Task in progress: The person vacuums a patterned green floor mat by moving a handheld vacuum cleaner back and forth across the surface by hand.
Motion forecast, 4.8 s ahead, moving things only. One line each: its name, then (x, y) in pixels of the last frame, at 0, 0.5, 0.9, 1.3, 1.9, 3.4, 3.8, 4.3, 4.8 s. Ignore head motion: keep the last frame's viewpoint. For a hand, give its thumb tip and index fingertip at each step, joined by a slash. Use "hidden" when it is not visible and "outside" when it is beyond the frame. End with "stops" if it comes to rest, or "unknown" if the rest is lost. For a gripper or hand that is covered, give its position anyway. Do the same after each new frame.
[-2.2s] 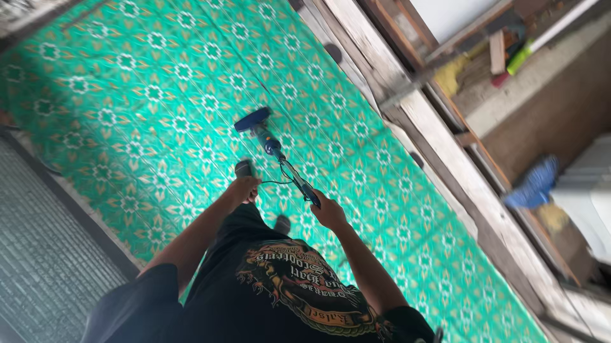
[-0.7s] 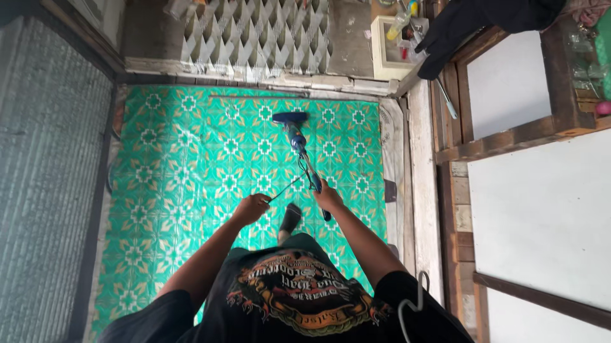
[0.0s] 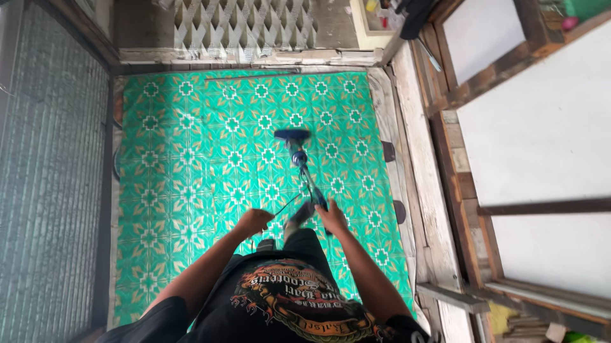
blue corded stick vacuum cleaner: (300, 160) (286, 200) (285, 207) (282, 194) (289, 143) (277, 157) (273, 148) (286, 193) (282, 181)
left hand: (275, 220)/(277, 218) (303, 250)/(301, 251) (300, 296)/(304, 294) (285, 251)/(289, 246) (301, 195)/(306, 193) (305, 202)/(305, 197) (295, 191)/(298, 188) (330, 250)/(332, 246) (325, 226)/(327, 222)
right hand: (314, 204)/(330, 197) (306, 249)/(301, 260) (325, 278)/(303, 290) (298, 259)/(299, 267) (297, 203)/(301, 203) (299, 204)/(304, 209) (291, 198)/(297, 206) (333, 264)/(342, 268) (326, 239)/(334, 242)

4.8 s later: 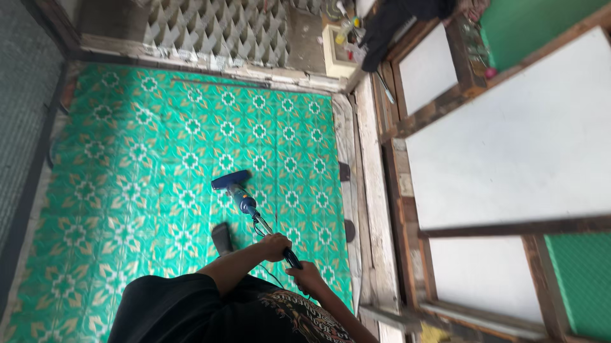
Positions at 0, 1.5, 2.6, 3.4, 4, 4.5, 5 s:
blue corded stick vacuum cleaner: (248, 207) (200, 296) (213, 213) (223, 219) (214, 290) (210, 211) (216, 161)
left hand: (286, 256)/(288, 252) (228, 337)/(236, 342) (219, 279)/(217, 289) (225, 284)/(222, 298) outside (218, 281)/(216, 293) (228, 223)/(226, 231)
right hand: (287, 270)/(294, 273) outside (277, 218)/(276, 216) (266, 232)/(266, 227) outside (213, 271)/(201, 266) (222, 212)/(211, 210)

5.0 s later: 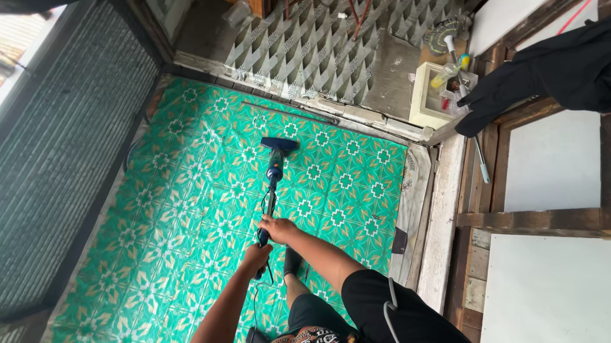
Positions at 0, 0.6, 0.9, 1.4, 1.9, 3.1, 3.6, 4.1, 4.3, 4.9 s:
blue corded stick vacuum cleaner: (274, 176) (264, 215) (267, 210) (283, 155) (289, 161) (286, 217) (282, 243) (294, 215) (308, 197) (330, 169)
left hand: (272, 245)/(268, 253) (250, 301)/(245, 309) (248, 303)/(244, 311) (272, 228)/(268, 236) (297, 224)/(290, 229) (267, 261)/(265, 263) (260, 269)/(266, 273) (264, 238)/(259, 240) (267, 228)/(264, 228) (278, 218)/(274, 215)
right hand: (268, 232)/(258, 226) (247, 288)/(238, 274) (253, 289)/(241, 275) (273, 213)/(262, 203) (296, 200)/(293, 216) (287, 295)/(298, 282) (268, 326)/(281, 312) (286, 284)/(297, 274) (300, 253)/(311, 244) (326, 204)/(333, 197)

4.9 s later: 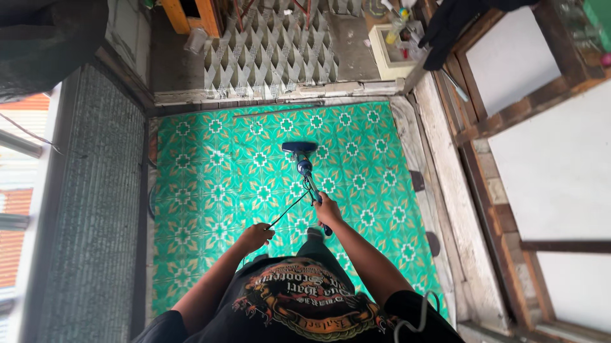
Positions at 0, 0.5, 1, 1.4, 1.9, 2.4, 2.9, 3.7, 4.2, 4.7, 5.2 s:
blue corded stick vacuum cleaner: (305, 170) (305, 168) (310, 191) (312, 223) (311, 240) (316, 246) (312, 230) (315, 171) (317, 143) (317, 144) (329, 172)
left hand: (274, 232)/(272, 231) (285, 231)/(281, 228) (281, 239)/(280, 240) (281, 283)/(282, 281) (279, 283)/(281, 284) (293, 271)/(294, 274) (288, 253)/(290, 254) (281, 227)/(278, 223) (286, 203)/(283, 199) (284, 194)/(283, 192) (289, 233)/(287, 227)
right hand: (314, 203)/(319, 193) (330, 202)/(332, 191) (334, 230)/(335, 217) (333, 271)/(336, 257) (337, 281)/(339, 267) (343, 301)/(345, 286) (335, 281)/(338, 269) (332, 211)/(335, 201) (333, 176)/(335, 167) (337, 168)/(339, 159) (352, 207)/(354, 197)

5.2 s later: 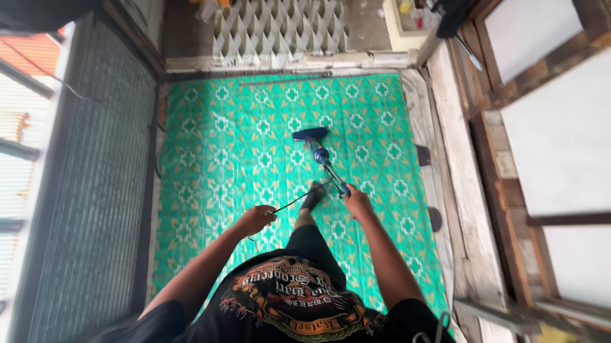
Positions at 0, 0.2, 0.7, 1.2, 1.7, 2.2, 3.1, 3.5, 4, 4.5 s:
blue corded stick vacuum cleaner: (323, 158) (325, 183) (329, 222) (321, 249) (317, 228) (318, 218) (324, 209) (327, 208) (330, 229) (335, 196)
left hand: (275, 220)/(275, 214) (277, 238)/(277, 234) (295, 255)/(301, 249) (328, 292)/(344, 280) (335, 283)/(346, 268) (329, 279)/(341, 270) (339, 270)/(348, 263) (340, 271)/(348, 263) (349, 307)/(359, 297) (349, 255)/(359, 248)
right hand: (345, 197)/(349, 186) (343, 222)/(347, 212) (345, 273)/(351, 261) (340, 314)/(347, 304) (332, 287)/(339, 283) (330, 293)/(333, 285) (339, 275)/(341, 277) (337, 276)/(342, 280) (349, 310)/(353, 316) (349, 256)/(353, 263)

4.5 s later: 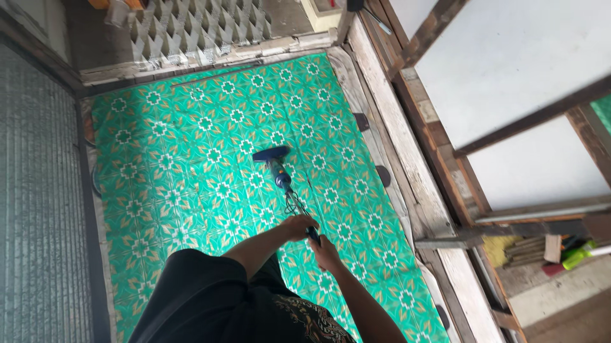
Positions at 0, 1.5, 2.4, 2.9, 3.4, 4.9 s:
blue corded stick vacuum cleaner: (284, 182) (280, 213) (284, 159) (276, 147) (287, 165) (292, 250)
left hand: (311, 237)/(319, 227) (310, 274)/(319, 263) (310, 205)/(319, 195) (305, 195)/(314, 183) (316, 204)/(324, 191) (323, 312)/(334, 299)
right hand: (309, 239)/(316, 244) (310, 275)/(316, 281) (308, 205)/(313, 210) (303, 195)/(308, 199) (314, 201)/(316, 208) (332, 311)/(332, 324)

